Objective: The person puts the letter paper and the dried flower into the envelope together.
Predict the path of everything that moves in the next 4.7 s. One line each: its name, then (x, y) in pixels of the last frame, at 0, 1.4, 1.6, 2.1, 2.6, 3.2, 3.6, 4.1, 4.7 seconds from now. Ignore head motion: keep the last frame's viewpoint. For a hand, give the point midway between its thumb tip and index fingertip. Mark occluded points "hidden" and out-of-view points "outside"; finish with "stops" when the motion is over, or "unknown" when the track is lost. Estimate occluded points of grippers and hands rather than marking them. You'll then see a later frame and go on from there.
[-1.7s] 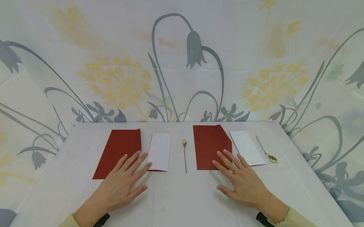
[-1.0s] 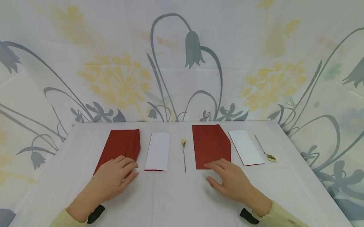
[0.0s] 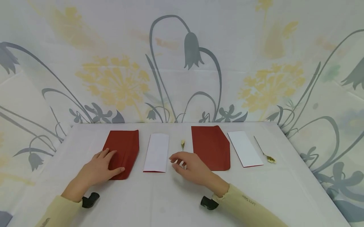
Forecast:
right hand: (173, 162) (133, 153) (130, 153) (127, 155) stops

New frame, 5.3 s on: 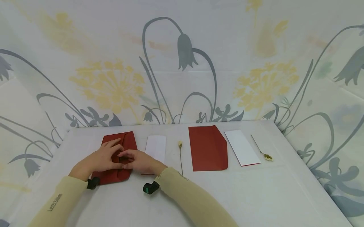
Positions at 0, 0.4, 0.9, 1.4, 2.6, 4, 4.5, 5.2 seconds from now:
folded white letter paper: (155, 153) (155, 153) (155, 153) (154, 154) (152, 158) (150, 159) (149, 159) (149, 152)
right hand: (122, 161) (126, 157) (145, 145) (165, 142) (159, 145) (158, 144) (156, 149) (156, 149)

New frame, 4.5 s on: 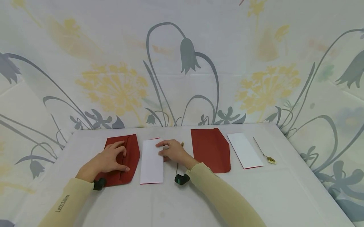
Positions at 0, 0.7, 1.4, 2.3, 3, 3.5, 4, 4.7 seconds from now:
folded white letter paper: (152, 161) (152, 154) (153, 150) (144, 147) (142, 145) (136, 150) (134, 154) (133, 156)
right hand: (159, 151) (159, 151) (159, 149) (152, 147) (149, 146) (143, 151) (142, 155) (138, 158)

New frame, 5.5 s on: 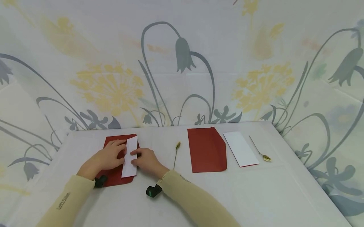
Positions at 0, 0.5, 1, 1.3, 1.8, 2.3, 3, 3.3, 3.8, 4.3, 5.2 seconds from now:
left hand: (127, 157) (123, 149) (123, 150) (128, 155) (131, 156) (128, 161) (128, 163) (127, 161) (125, 161) (127, 163) (133, 162)
right hand: (133, 158) (134, 158) (133, 157) (133, 157) (136, 155) (133, 154) (132, 155) (132, 153) (137, 149) (137, 151) (137, 152)

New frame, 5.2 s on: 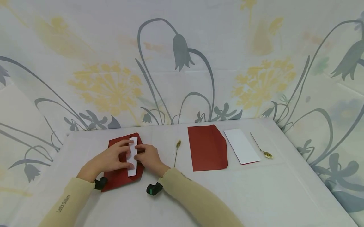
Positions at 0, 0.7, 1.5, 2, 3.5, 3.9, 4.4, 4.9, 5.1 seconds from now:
right hand: (137, 152) (135, 152) (135, 151) (135, 151) (134, 148) (133, 150) (133, 151) (141, 145) (149, 144)

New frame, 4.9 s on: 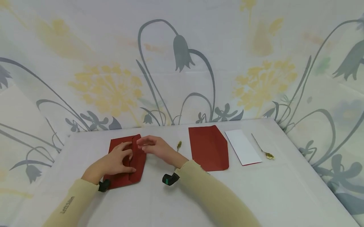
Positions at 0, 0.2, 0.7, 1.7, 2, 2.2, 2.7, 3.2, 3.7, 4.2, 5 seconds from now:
dried flower: (178, 151) (178, 151) (178, 151) (169, 155) (168, 155) (163, 156) (160, 157) (157, 157) (159, 155) (160, 156) (156, 152)
right hand: (142, 145) (150, 145) (176, 144) (179, 144) (177, 145) (172, 145) (163, 147) (160, 146) (158, 144) (159, 145) (156, 144)

